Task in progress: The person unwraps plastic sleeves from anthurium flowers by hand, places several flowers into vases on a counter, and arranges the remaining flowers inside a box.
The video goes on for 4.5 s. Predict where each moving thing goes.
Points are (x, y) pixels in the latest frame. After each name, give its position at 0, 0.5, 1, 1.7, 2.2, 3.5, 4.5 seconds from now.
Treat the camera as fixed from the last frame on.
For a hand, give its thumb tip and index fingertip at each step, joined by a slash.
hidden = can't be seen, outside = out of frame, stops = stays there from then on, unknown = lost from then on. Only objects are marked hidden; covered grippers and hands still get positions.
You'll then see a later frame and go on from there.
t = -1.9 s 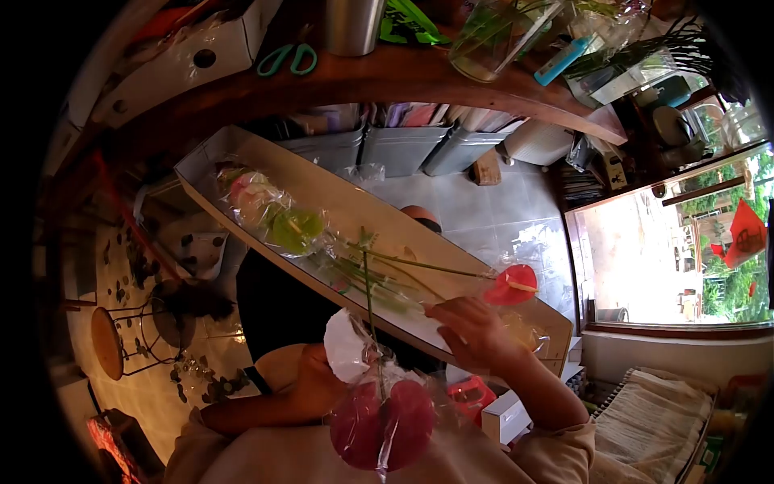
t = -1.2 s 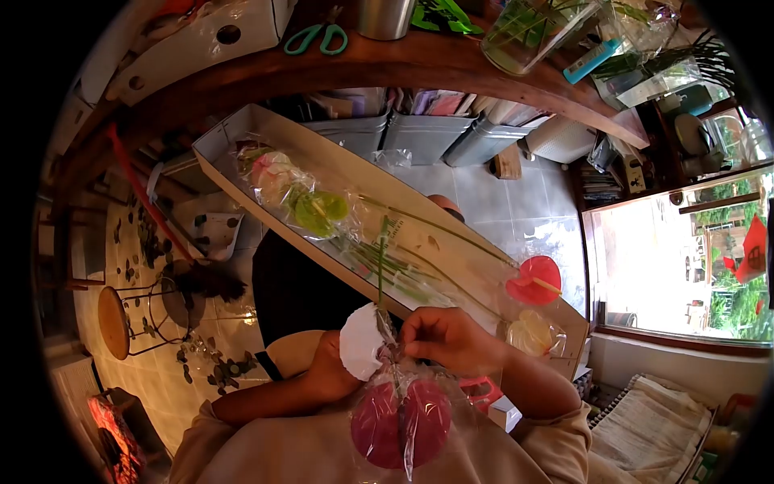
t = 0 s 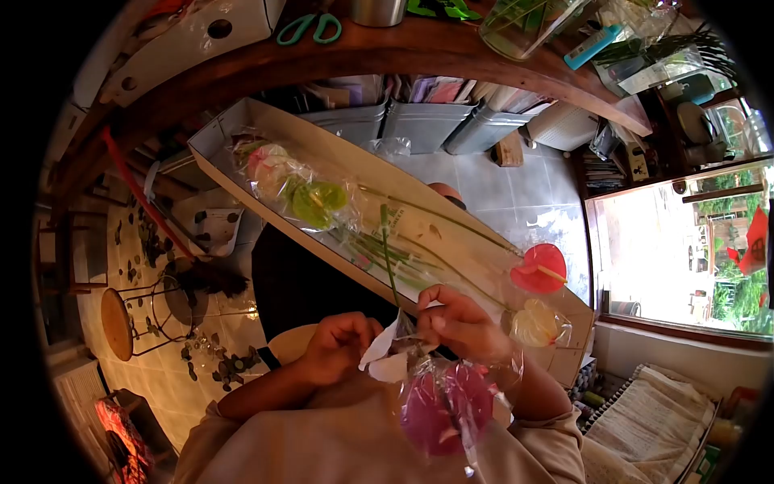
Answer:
purple anthurium in plastic sleeve: (445, 405) (476, 401) (497, 393) (522, 381) (523, 384) (532, 381) (406, 72)
piece of white padding paper: (383, 352) (343, 355) (368, 264) (364, 268) (157, 5) hidden hidden
left hand: (368, 356)/(364, 350) (323, 341)/(327, 336) (343, 264)/(347, 245) (351, 277)/(355, 260) (156, 9)/(146, 16) (468, 335)/(490, 324) (416, 170)/(414, 151)
right hand: (432, 322)/(424, 319) (466, 298)/(457, 306) (496, 292)/(490, 301) (510, 280)/(505, 288) (511, 280)/(507, 287) (497, 298)/(516, 280) (497, 253)/(508, 236)

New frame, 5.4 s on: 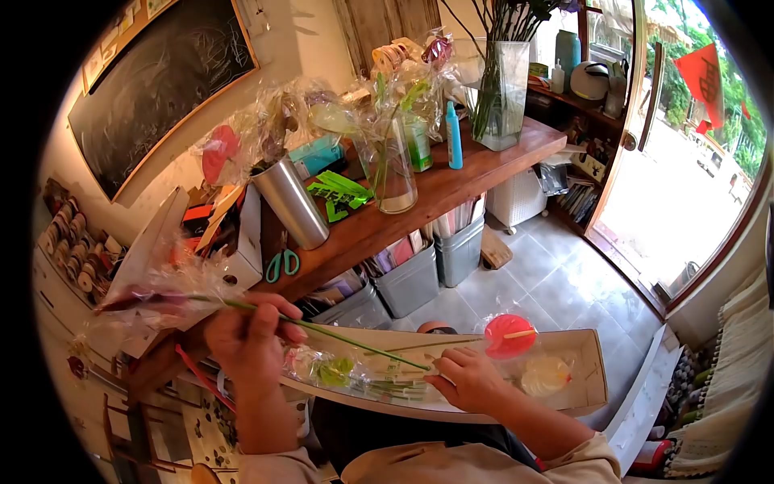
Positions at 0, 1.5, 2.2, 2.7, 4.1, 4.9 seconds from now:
purple anthurium in plastic sleeve: (157, 301) (374, 56) (396, 53) stops
red anthurium in plastic sleeve: (509, 335) (509, 335) (509, 335) (509, 335) (509, 335) (487, 337)
long cardboard flower box: (423, 375) (423, 375) (423, 375) (423, 375) (419, 407) (407, 409)
left hand: (263, 306)/(275, 304) (388, 99)/(379, 93) (345, 368)/(347, 361) (93, 282)/(84, 275) (190, 276)/(192, 277) (191, 284)/(190, 286)
right hand: (429, 377)/(443, 372) (448, 382)/(460, 376) (425, 377)/(423, 370) (431, 368)/(426, 361) (437, 451)/(433, 447) (419, 381)/(427, 381)

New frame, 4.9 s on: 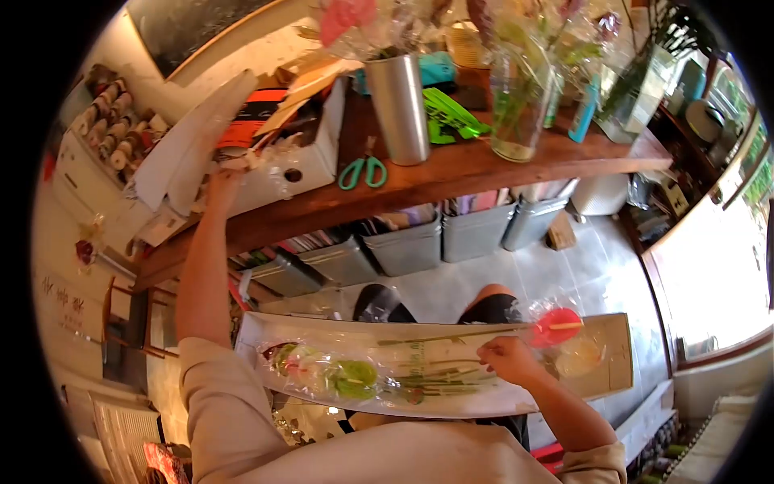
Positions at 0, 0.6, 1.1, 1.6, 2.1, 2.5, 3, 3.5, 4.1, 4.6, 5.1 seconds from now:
red anthurium in plastic sleeve: (555, 327) (569, 319) (569, 322) (579, 316) (582, 314) (567, 312) (590, 322) (602, 321) (664, 310) (681, 266) hidden
left hand: (240, 171)/(238, 173) (374, 312)/(377, 298) (428, 370)/(427, 364) (411, 376)/(406, 374) (286, 335)/(280, 338) (100, 147)/(92, 135) (373, 293)/(382, 270) (548, 332)/(546, 324) (550, 321)/(554, 291) (557, 333)/(558, 312) outside
right hand: (480, 351)/(484, 352) (501, 326)/(490, 331) (523, 333)/(508, 330) (544, 324)/(531, 327) (552, 317)/(542, 321) (533, 323)/(521, 327) (564, 332)/(553, 338) (569, 337)/(560, 343) (633, 319)/(623, 321) (601, 294)/(585, 277) (525, 160)/(563, 139)

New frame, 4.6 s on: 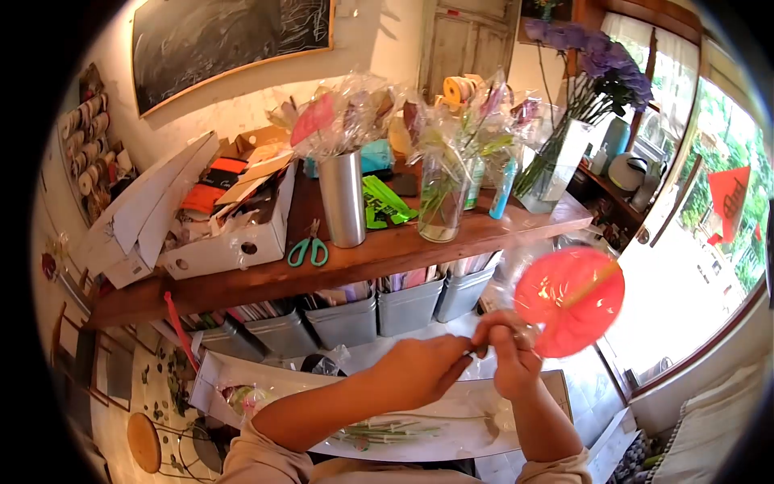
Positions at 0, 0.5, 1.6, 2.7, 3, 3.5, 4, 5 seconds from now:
red anthurium in plastic sleeve: (568, 301) outside (462, 46) hidden hidden hidden (444, 85) (444, 85)
cream anthurium in plastic sleeve: (504, 417) hidden hidden hidden (508, 401) (518, 374) (578, 358) (708, 123)
bunch of wrapped green and pink anthuriums: (252, 401) (252, 401) (252, 401) (252, 401) (252, 401) (252, 401) (252, 401) (305, 412)
left hand: (467, 366)/(466, 351) (408, 63)/(407, 60) (465, 85)/(460, 88) (390, 414)/(394, 404) (357, 406)/(362, 400) (376, 414)/(381, 404) (255, 347)/(253, 338) (290, 401)/(288, 379)
right hand: (493, 331)/(482, 322) (445, 240)/(479, 218) (435, 233)/(469, 215) (489, 390)/(488, 386) (449, 419)/(452, 414) (460, 398)/(457, 397) (520, 365)/(520, 366) (612, 120)/(600, 115)

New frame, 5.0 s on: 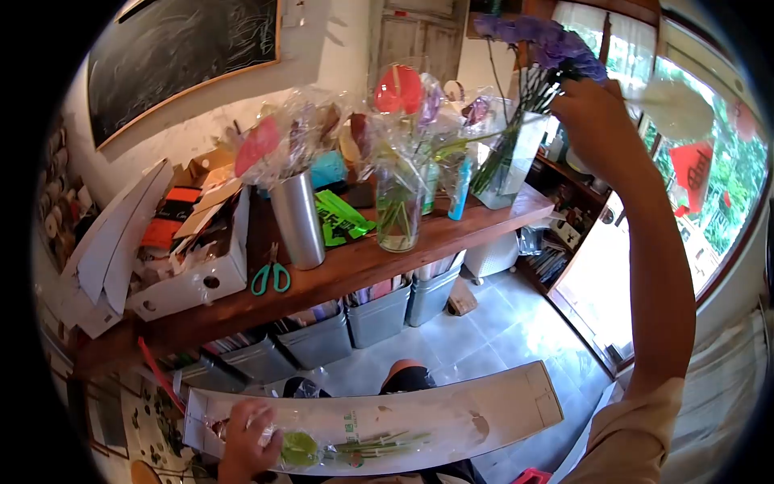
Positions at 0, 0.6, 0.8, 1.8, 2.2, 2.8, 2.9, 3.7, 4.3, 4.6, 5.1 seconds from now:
red anthurium in plastic sleeve: (397, 92) (397, 92) (397, 92) (397, 92) (397, 92) (397, 92) (397, 92) hidden hidden (412, 87) (415, 86)
cream anthurium in plastic sleeve: (675, 110) (524, 35) (506, 43) (424, 102) (395, 89) (410, 97) (410, 97) (412, 94) (408, 96) (393, 86) (397, 85)
clear glass vase: (399, 208) (399, 208) (399, 208) (399, 208) (399, 208) (399, 208) (399, 208) (415, 192) stops
left hand: (278, 435)/(271, 414) (287, 446)/(279, 427) (288, 448)/(280, 431) (285, 455)/(280, 440) (288, 456)/(284, 440) (289, 461)/(282, 445) (291, 458)/(285, 443) (298, 428)/(294, 411) (322, 222)/(271, 208) (313, 222)/(273, 208) (313, 218)/(271, 204)
right hand: (571, 115)/(558, 110) (463, 110)/(463, 114) (440, 124)/(438, 125) (421, 159)/(419, 159) (407, 152)/(399, 141) (430, 214)/(432, 213) (423, 229)/(434, 216) (394, 221)/(441, 199) (398, 225)/(442, 203) stops

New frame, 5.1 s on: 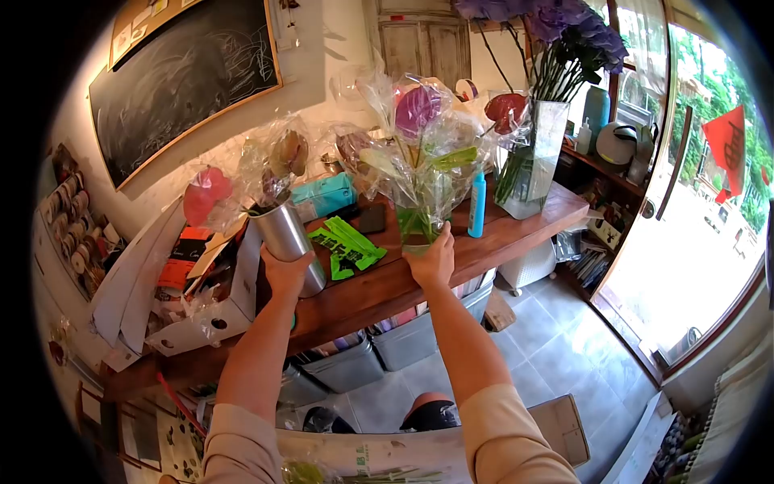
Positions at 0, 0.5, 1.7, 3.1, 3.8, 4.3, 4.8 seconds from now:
purple anthurium in plastic sleeve: (417, 110) (397, 110) (388, 107) hidden hidden hidden hidden
red anthurium in plastic sleeve: (404, 92) (350, 119) hidden hidden hidden hidden hidden
cream anthurium in plastic sleeve: (380, 94) (360, 104) (357, 104) hidden hidden hidden hidden
clear glass vase: (421, 215) (398, 217) (397, 217) (357, 272) stops
stainless steel vase with flowers: (288, 247) (287, 247) (303, 260) stops
bunch of wrapped green and pink anthuriums: (300, 472) (300, 472) (299, 479) outside outside stops
left hand: (310, 255)/(268, 243) (309, 252)/(268, 241) (279, 465)/(269, 452) outside/(313, 469) outside outside outside
right hand: (407, 252)/(449, 223) (389, 253)/(425, 215) (398, 253)/(424, 221) outside outside/(340, 476) (358, 482)/(339, 479) (373, 473)/(363, 468)

